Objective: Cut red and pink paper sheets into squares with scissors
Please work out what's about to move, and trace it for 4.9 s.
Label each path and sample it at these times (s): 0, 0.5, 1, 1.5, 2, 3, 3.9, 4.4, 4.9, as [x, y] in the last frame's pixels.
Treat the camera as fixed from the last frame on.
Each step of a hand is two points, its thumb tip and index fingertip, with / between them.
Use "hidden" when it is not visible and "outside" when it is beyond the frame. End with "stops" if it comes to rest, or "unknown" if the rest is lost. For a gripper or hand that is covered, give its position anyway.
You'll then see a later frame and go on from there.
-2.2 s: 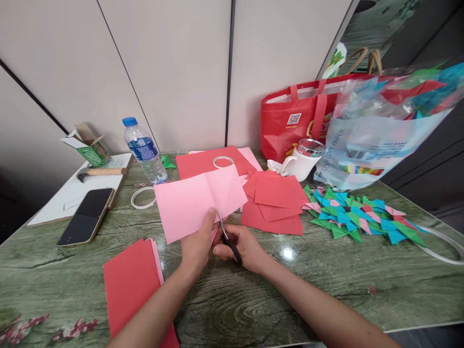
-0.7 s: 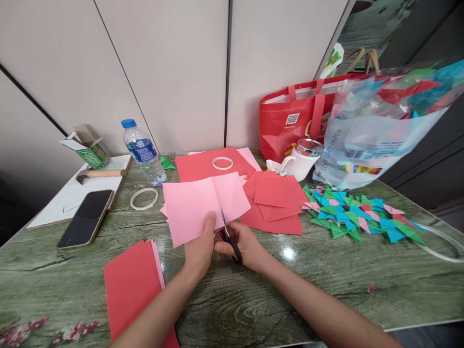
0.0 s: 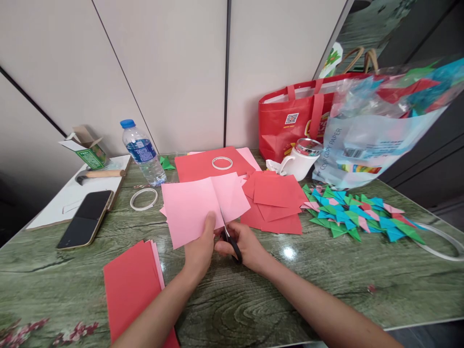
black-handled scissors: [230, 237] [230, 237] [230, 236] [232, 234] [232, 234] [229, 235] [250, 213] [263, 212] [248, 217]
creased pink paper sheet: [207, 206] [208, 206] [208, 206] [213, 206] [213, 206] [199, 203] [216, 239] [230, 207] [202, 189]
right hand: [214, 251]/[215, 238] [213, 250]/[219, 239] [214, 251]/[217, 236] [216, 247]/[221, 235] [216, 246]/[222, 236] [216, 248]/[214, 236] [234, 216]/[231, 209] [250, 202]/[252, 199] [231, 219]/[231, 213]

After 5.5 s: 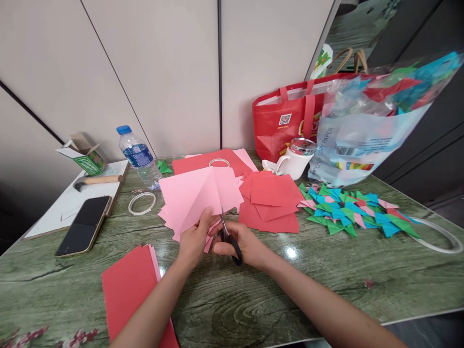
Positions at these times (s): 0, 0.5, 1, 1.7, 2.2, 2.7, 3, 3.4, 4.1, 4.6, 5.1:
creased pink paper sheet: [199, 195] [201, 197] [202, 197] [203, 196] [203, 196] [204, 196] [204, 197] [206, 197] [206, 197] [206, 196] [211, 201]
right hand: [214, 250]/[211, 239] [218, 255]/[214, 236] [218, 256]/[212, 235] [218, 258]/[212, 234] [217, 256]/[213, 235] [217, 255]/[214, 235] [217, 253]/[216, 237] [216, 251]/[216, 239] [213, 247]/[216, 240] [213, 245]/[219, 242] [216, 246]/[218, 228]

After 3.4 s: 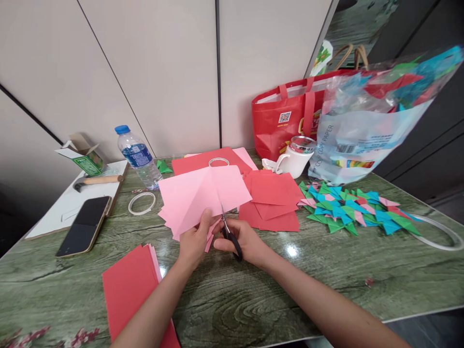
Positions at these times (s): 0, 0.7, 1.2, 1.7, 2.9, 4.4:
right hand: [215, 250]/[216, 238] [213, 247]/[216, 240] [213, 244]/[219, 241] [216, 245]/[218, 227] [216, 239]/[220, 227] [217, 236]/[222, 232]

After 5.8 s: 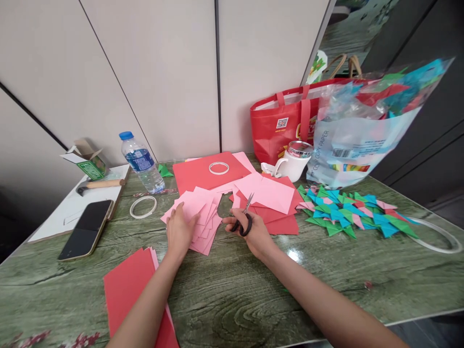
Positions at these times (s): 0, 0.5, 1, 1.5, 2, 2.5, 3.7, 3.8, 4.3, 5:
black-handled scissors: [245, 215] [243, 217] [247, 214] [259, 212] [257, 214] [254, 220] [223, 243] stops
creased pink paper sheet: [190, 206] [189, 196] [211, 207] [240, 198] [226, 212] [221, 213] [192, 197] [193, 199] [202, 203] [201, 204]
left hand: [196, 214]/[184, 202] [182, 205]/[188, 210] [194, 206]/[199, 208] [219, 222]/[224, 225] [199, 225]/[222, 237] [167, 203]/[210, 199] [199, 205]/[196, 196] [199, 207]/[199, 201] [204, 212]/[207, 216] [207, 212]/[209, 215]
right hand: [235, 209]/[232, 214] [231, 214]/[229, 214] [233, 216]/[236, 208] [248, 210]/[253, 205] [251, 210]/[252, 205] [252, 222]/[244, 214] [211, 257]/[208, 248] [211, 255]/[209, 247] [213, 256]/[210, 240] [212, 259]/[209, 242]

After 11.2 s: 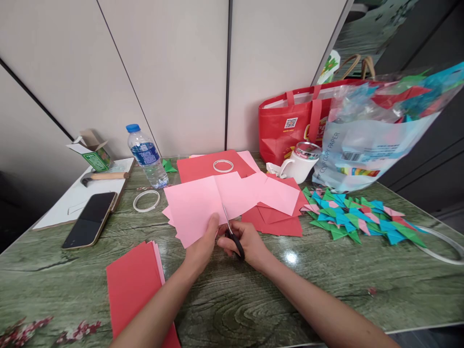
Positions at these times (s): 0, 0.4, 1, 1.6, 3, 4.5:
black-handled scissors: [232, 233] [233, 233] [233, 232] [234, 231] [234, 230] [257, 210]
creased pink paper sheet: [212, 204] [216, 208] [216, 208] [215, 206] [217, 206] [223, 205]
left hand: [215, 215]/[215, 219] [219, 217]/[213, 213] [218, 217]/[216, 217] [221, 216]/[220, 220] [218, 216]/[214, 215] [235, 232]/[230, 211]
right hand: [217, 244]/[221, 236] [217, 245]/[223, 238] [217, 240]/[226, 242] [218, 240]/[225, 240] [220, 241]/[226, 241] [246, 205]/[248, 202]

